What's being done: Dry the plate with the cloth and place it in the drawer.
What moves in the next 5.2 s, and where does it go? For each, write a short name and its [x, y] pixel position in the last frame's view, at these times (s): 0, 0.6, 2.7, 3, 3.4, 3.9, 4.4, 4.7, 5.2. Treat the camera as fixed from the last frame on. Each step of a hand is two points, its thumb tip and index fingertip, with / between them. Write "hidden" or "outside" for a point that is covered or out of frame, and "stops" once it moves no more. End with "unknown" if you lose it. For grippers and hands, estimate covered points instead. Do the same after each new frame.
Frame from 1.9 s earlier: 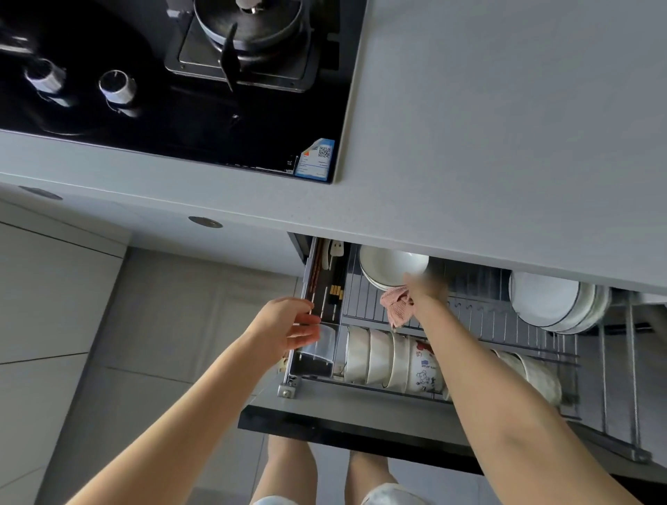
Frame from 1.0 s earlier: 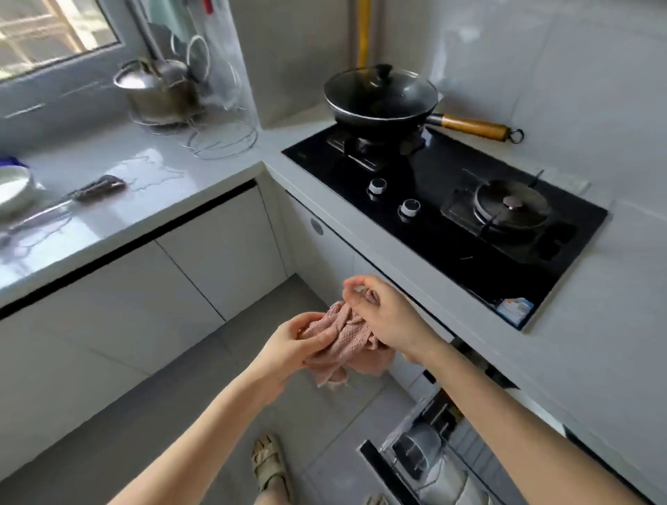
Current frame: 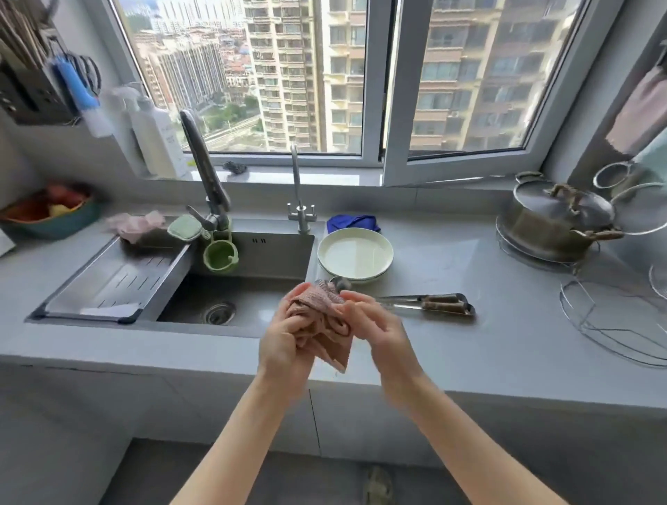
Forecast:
pink dish cloth: [322, 321] [292, 244] [280, 248] [283, 248] [295, 248] [376, 233] [410, 243] [416, 242] [412, 235]
cream plate: [355, 253] [355, 253] [355, 253] [355, 253] [355, 253] [353, 256] [351, 260] [350, 253] [346, 234]
left hand: [311, 319]/[318, 287] [286, 234]/[300, 238] [290, 240]/[280, 238] [292, 238]/[286, 238] [296, 233]/[301, 242] [327, 250]/[316, 257] [319, 256]/[316, 258] [323, 242]/[326, 242] [335, 208]/[335, 205]
right hand: [340, 302]/[332, 314] [276, 230]/[273, 249] [265, 261]/[272, 252] [266, 260]/[268, 255] [288, 242]/[284, 245] [378, 225]/[381, 226] [413, 234]/[415, 233] [418, 232]/[419, 231] [414, 226]/[416, 225]

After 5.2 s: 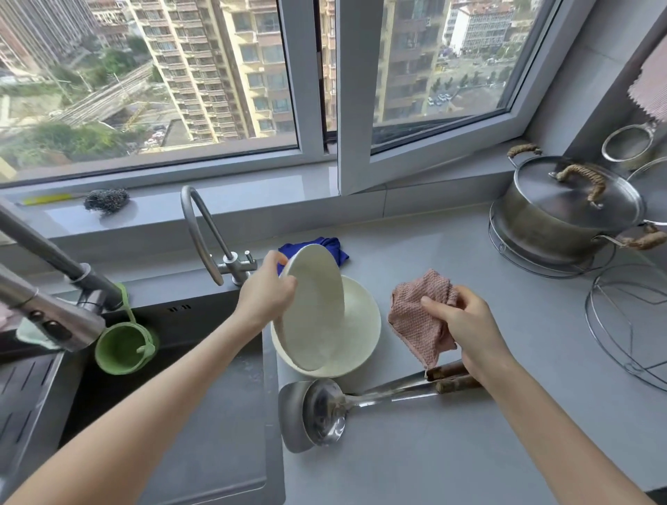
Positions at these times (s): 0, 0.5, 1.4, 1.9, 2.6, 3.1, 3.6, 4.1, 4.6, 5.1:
pink dish cloth: [421, 314] [413, 291] [310, 263] [370, 321] [367, 327] [401, 294] [413, 291] [396, 330] [394, 321] [398, 286]
cream plate: [312, 307] [313, 295] [297, 307] [284, 302] [333, 298] [344, 318] [352, 324] [335, 307] [344, 383] [336, 277]
left hand: [287, 275]/[285, 266] [289, 242]/[290, 242] [258, 247]/[266, 266] [241, 251]/[243, 256] [279, 241]/[283, 247] [284, 271]/[295, 279] [295, 257]/[303, 264] [273, 284]/[271, 276] [319, 281]/[326, 304] [260, 246]/[282, 273]
right hand: [422, 299]/[424, 295] [406, 293]/[424, 283] [301, 287]/[305, 273] [370, 340]/[381, 346] [340, 275]/[363, 262] [377, 296]/[399, 266] [394, 289]/[390, 273] [383, 330]/[393, 319] [386, 330]/[373, 299] [388, 292]/[395, 273]

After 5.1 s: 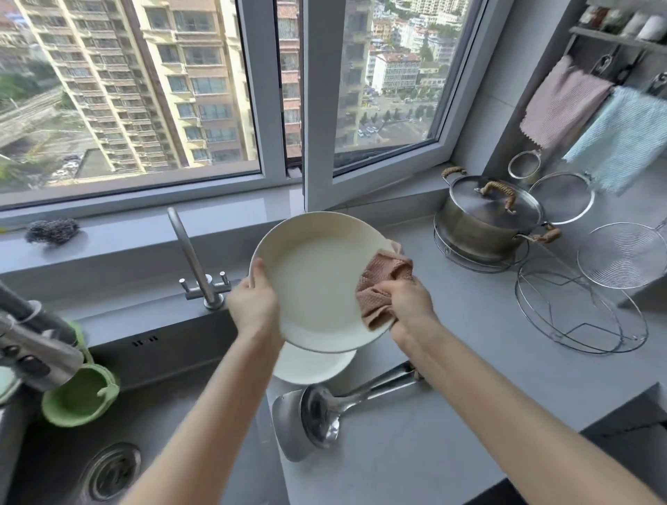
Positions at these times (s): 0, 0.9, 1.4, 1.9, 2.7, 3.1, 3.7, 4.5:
pink dish cloth: [379, 284] [411, 292] [426, 317] [504, 366] outside hidden hidden hidden
cream plate: [325, 282] [364, 328] [386, 289] [446, 376] outside outside hidden hidden
left hand: [255, 258]/[277, 281] [321, 271]/[330, 292] [360, 321]/[351, 311] [380, 330]/[400, 331] outside outside unknown
right hand: [372, 290]/[376, 274] [404, 300]/[382, 287] [414, 324]/[417, 311] [497, 378]/[489, 351] outside unknown

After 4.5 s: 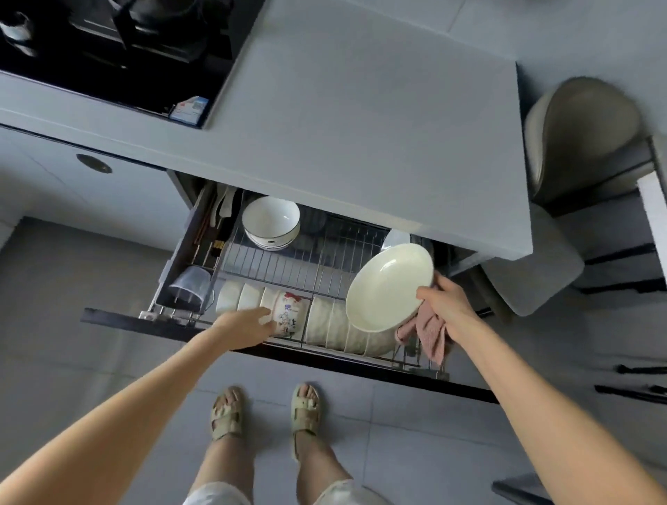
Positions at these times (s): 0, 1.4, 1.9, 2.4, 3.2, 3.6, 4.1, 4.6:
pink dish cloth: [426, 329] [416, 314] [429, 299] [396, 308] outside outside hidden hidden
cream plate: [390, 287] [385, 285] [385, 279] [378, 279] hidden hidden hidden hidden
dish rack drawer: [318, 286] [307, 301] [307, 301] [307, 301] [307, 301] hidden hidden hidden
left hand: [273, 321]/[266, 310] [268, 355]/[262, 347] [266, 354]/[262, 348] [260, 325]/[259, 323] outside outside unknown
right hand: [416, 295]/[420, 273] [400, 281]/[407, 260] [405, 273]/[413, 251] [380, 267]/[405, 238] outside unknown

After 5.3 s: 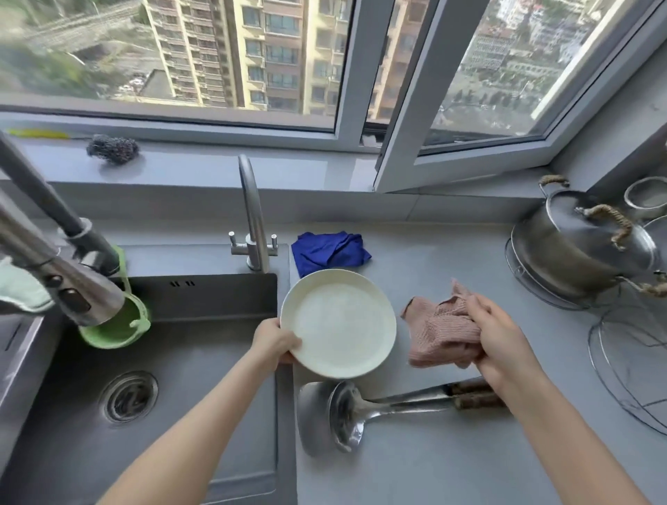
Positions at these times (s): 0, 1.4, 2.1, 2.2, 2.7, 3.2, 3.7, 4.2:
pink dish cloth: [441, 331] [289, 358] [169, 419] [181, 412] [207, 435] [228, 387] [103, 468] [167, 350]
cream plate: [338, 323] [117, 427] [114, 451] [116, 447] [127, 417] [180, 476] [168, 430] [172, 470]
left hand: [294, 346]/[300, 334] [41, 436]/[52, 421] [47, 426]/[71, 414] [52, 416]/[64, 393] [75, 442]/[68, 416] [93, 424]/[130, 422] [93, 370]/[128, 389] [148, 351]/[171, 358]
right hand: [464, 292]/[448, 290] [298, 308]/[284, 299] [138, 388]/[141, 348] [166, 386]/[189, 341] [212, 419]/[180, 423] [220, 369]/[228, 367] outside/[77, 470] [151, 363]/[147, 298]

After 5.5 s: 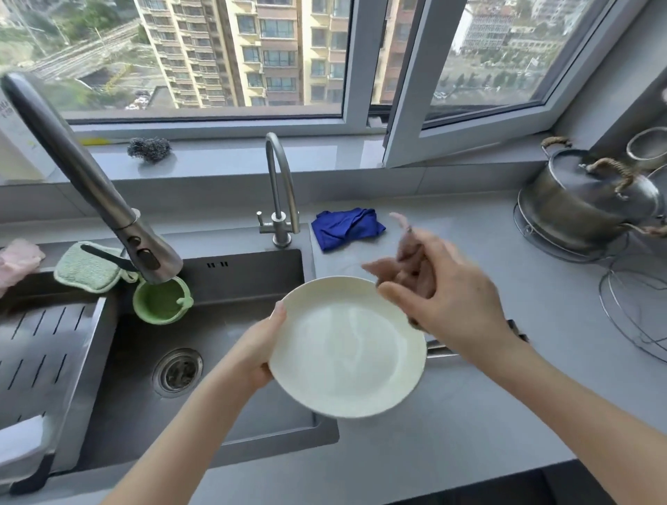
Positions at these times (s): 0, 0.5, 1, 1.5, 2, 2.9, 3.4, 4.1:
pink dish cloth: [410, 264] [357, 366] [423, 274] [473, 317] [447, 320] outside outside hidden
cream plate: [347, 347] [377, 329] [391, 349] [389, 289] [380, 281] [534, 448] outside hidden
left hand: [287, 297]/[310, 316] [325, 267]/[341, 289] [371, 257]/[374, 273] [340, 222]/[351, 242] [317, 297]/[322, 289] [488, 334]/[487, 362] outside unknown
right hand: [379, 283]/[395, 242] [334, 379]/[307, 347] [411, 291]/[412, 235] [438, 300]/[450, 305] [418, 299]/[424, 302] [637, 481]/[639, 487] outside unknown

